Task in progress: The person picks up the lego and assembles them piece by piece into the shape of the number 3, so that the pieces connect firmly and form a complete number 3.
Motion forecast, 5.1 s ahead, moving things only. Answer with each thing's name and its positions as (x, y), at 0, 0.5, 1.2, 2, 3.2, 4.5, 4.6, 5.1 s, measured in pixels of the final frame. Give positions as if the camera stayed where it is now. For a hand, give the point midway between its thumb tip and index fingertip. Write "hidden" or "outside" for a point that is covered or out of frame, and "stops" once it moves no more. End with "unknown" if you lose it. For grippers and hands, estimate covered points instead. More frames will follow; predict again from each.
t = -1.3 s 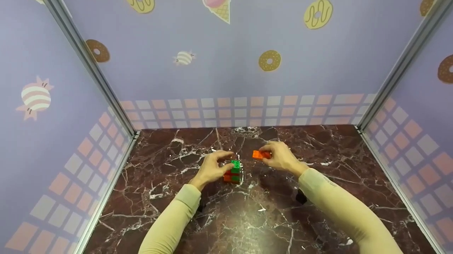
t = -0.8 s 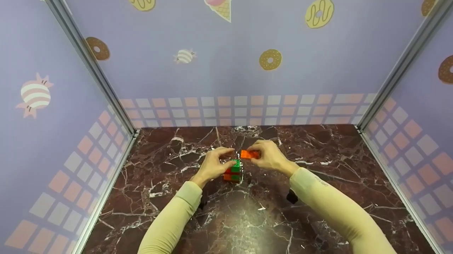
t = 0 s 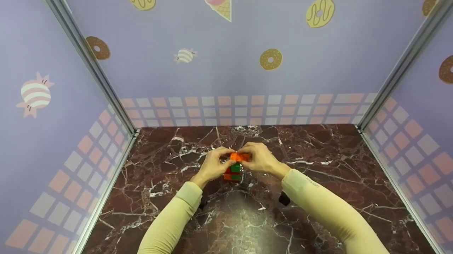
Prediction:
green, red and orange lego stack: (234, 172) (234, 172) (234, 172) (234, 172) (232, 173) (238, 168) (239, 168) (243, 167)
left hand: (233, 154) (228, 155) (225, 158) (226, 158) (223, 162) (228, 156) (229, 155) (232, 155)
right hand: (237, 155) (238, 155) (235, 159) (234, 160) (235, 165) (243, 157) (244, 157) (248, 154)

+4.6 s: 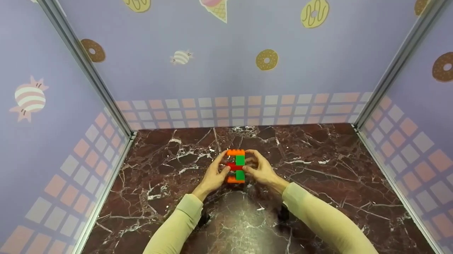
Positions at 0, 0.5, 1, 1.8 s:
orange lego brick: (236, 152) (239, 151) (244, 153) (247, 156)
green, red and orange lego stack: (237, 169) (241, 168) (245, 168) (249, 170)
left hand: (227, 156) (230, 156) (234, 158) (238, 160)
right hand: (241, 157) (246, 155) (249, 156) (250, 159)

